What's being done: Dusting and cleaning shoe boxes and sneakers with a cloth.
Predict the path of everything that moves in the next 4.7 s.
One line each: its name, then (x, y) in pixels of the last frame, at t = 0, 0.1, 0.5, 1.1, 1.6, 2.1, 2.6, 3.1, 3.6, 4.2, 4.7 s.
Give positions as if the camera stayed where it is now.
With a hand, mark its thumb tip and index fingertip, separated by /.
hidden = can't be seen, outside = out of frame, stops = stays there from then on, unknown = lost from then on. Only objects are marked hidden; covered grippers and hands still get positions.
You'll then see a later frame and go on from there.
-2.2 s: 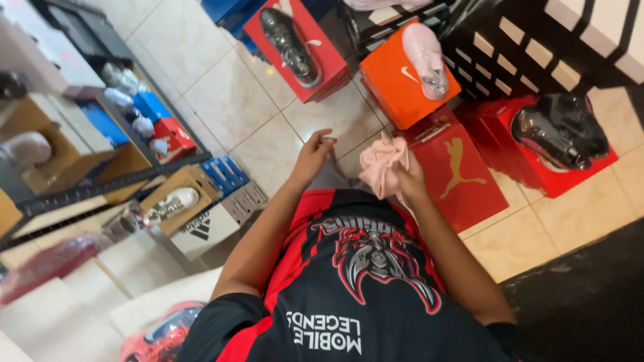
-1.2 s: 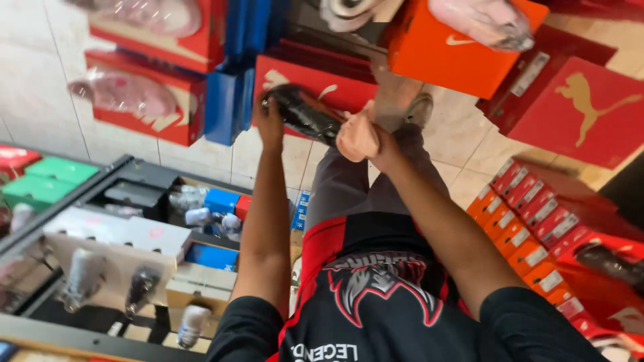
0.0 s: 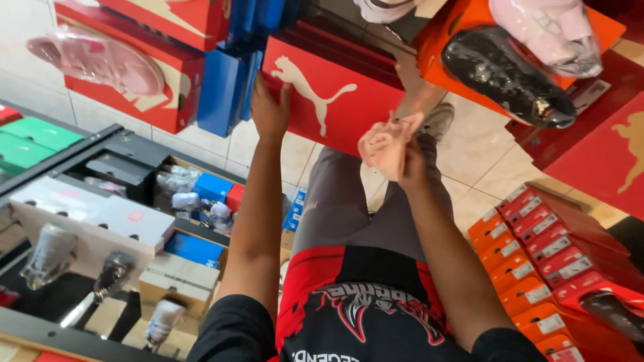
pink cloth: (387, 146) (373, 148) (377, 170) (637, 230) outside outside outside outside outside outside outside
red Puma box with white logo: (330, 99) (335, 105) (344, 128) outside outside outside outside outside outside outside outside
left hand: (288, 84)/(261, 75) (290, 83)/(269, 77) (290, 104)/(274, 94) (574, 168)/(554, 131) (582, 131)/(570, 105) (586, 130)/(582, 104) (564, 125)/(563, 97) (581, 115)/(577, 90) (582, 104)/(577, 82) (596, 95)/(589, 74) (594, 97)/(590, 76)
right hand: (399, 139)/(403, 117) (384, 141)/(392, 118) (390, 168)/(399, 146) outside outside outside outside outside outside outside outside

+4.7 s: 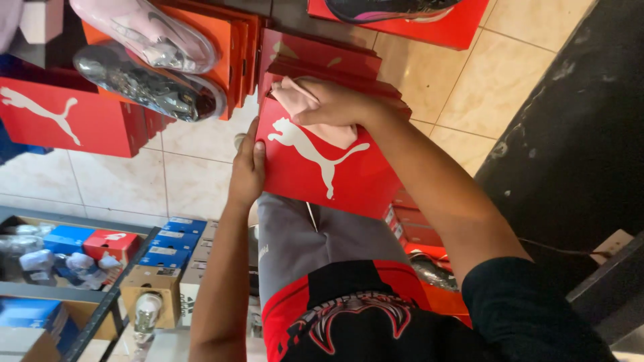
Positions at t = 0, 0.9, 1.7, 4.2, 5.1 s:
pink cloth: (312, 113) (334, 147) (249, 121) (288, 148) (374, 155)
red Puma box with white logo: (327, 159) (317, 150) (321, 142) (302, 138) (285, 151)
left hand: (259, 140)/(256, 116) (236, 136)/(236, 113) (197, 111)/(226, 106) (218, 112)/(208, 96) (230, 121)/(207, 111)
right hand: (303, 122)/(292, 86) (298, 148)/(306, 128) (226, 137)/(219, 105) (271, 156)/(275, 118) (370, 143)/(379, 127)

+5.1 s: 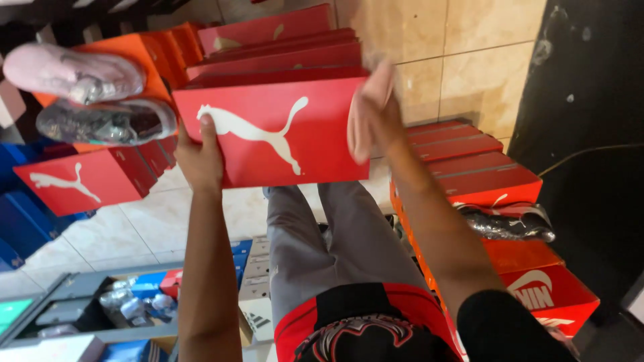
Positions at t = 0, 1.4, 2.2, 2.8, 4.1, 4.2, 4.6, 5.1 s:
pink cloth: (367, 111) (200, 112) (170, 102) (176, 179) (146, 119) (159, 126) (172, 134) (198, 184)
red Puma box with white logo: (274, 131) (244, 149) (232, 137) (210, 132) (185, 119) (192, 123) (192, 121) (201, 114)
left hand: (206, 111)/(186, 107) (241, 144)/(216, 122) (179, 117)/(163, 87) (187, 187)/(174, 179) (142, 128)/(130, 104) (173, 143)/(159, 120) (172, 143)/(167, 119) (184, 188)/(173, 150)
right hand: (359, 98)/(366, 78) (238, 106)/(228, 75) (218, 118)/(225, 71) (206, 99)/(212, 58) (209, 85)/(203, 36) (209, 84)/(207, 36) (211, 81)/(210, 32) (217, 75)/(227, 25)

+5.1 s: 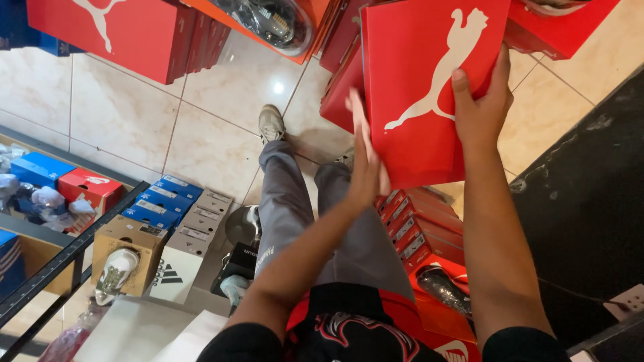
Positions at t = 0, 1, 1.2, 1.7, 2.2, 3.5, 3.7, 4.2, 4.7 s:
pink cloth: (369, 143) (411, 92) (503, 118) (502, 176) (441, 188) (545, 94) outside outside outside
red Puma box with white logo: (431, 90) (443, 97) (452, 83) (457, 100) (464, 92) (507, 65) (491, 39) outside (522, 1)
left hand: (374, 142)/(353, 95) (398, 166)/(399, 133) (427, 107)/(444, 81) (443, 46)/(462, 9) (435, 35)/outside outside outside outside outside
right hand: (461, 69)/(499, 39) (530, 130)/(562, 91) (479, 148)/(505, 115) (442, 175)/(492, 181) (458, 189)/(461, 169) (568, 112)/(592, 91) (489, 17)/outside outside outside

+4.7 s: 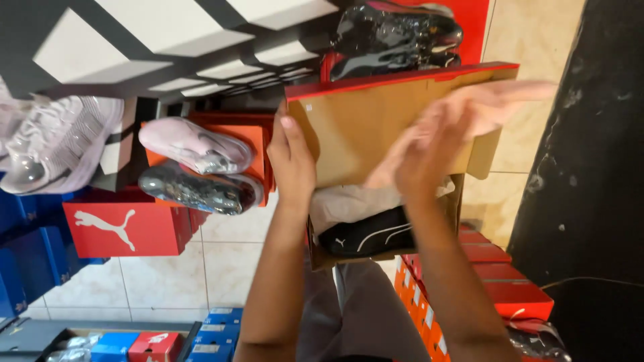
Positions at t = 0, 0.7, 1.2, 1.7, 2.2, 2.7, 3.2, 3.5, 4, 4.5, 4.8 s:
pink cloth: (463, 116) (358, 119) (349, 114) (332, 126) (367, 121) (399, 136) (466, 328) (458, 229) (613, 302) (606, 252) (541, 214)
red Puma box with white logo: (387, 176) (397, 176) (393, 174) (388, 184) (385, 179) (378, 176) (357, 198) (382, 195) (591, 223) (600, 197) (554, 181)
left hand: (282, 114)/(285, 95) (292, 124)/(294, 101) (285, 123)/(286, 101) (280, 125)/(284, 101) (268, 132)/(273, 103) (251, 156)/(262, 119) (256, 228)/(269, 214) (319, 212)/(315, 196) (493, 219)/(483, 185) (493, 166)/(500, 166) (488, 157)/(472, 158)
right hand: (417, 137)/(433, 109) (319, 148)/(316, 124) (317, 150)/(306, 125) (310, 171)/(310, 149) (333, 151)/(344, 119) (371, 178)/(381, 158) (480, 314)/(456, 288) (453, 196)/(452, 197) (619, 266)/(629, 241) (612, 230)/(613, 224) (547, 198)/(547, 188)

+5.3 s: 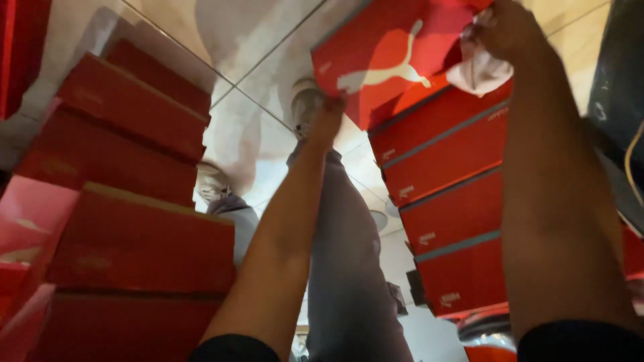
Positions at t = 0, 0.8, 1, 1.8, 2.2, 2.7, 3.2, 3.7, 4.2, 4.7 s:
pink cloth: (480, 62) (457, 53) (396, 147) hidden hidden (257, 278) outside outside outside outside
red Puma box with gold logo: (131, 327) (131, 327) (131, 327) (248, 276) (242, 253) outside stops
red Puma box with white logo: (229, 286) (229, 286) (229, 286) (229, 286) (229, 286) (229, 286) (229, 286) (229, 286) (229, 286) outside
left hand: (344, 95)/(347, 91) (341, 79)/(333, 81) (351, 122)/(344, 103) (218, 346)/(205, 318) (199, 333)/(177, 320) outside outside outside outside outside
right hand: (476, 30)/(476, 17) (479, 22)/(493, 8) (382, 123)/(381, 117) (304, 223)/(309, 213) (302, 234)/(314, 241) (227, 264)/(225, 248) outside outside outside outside

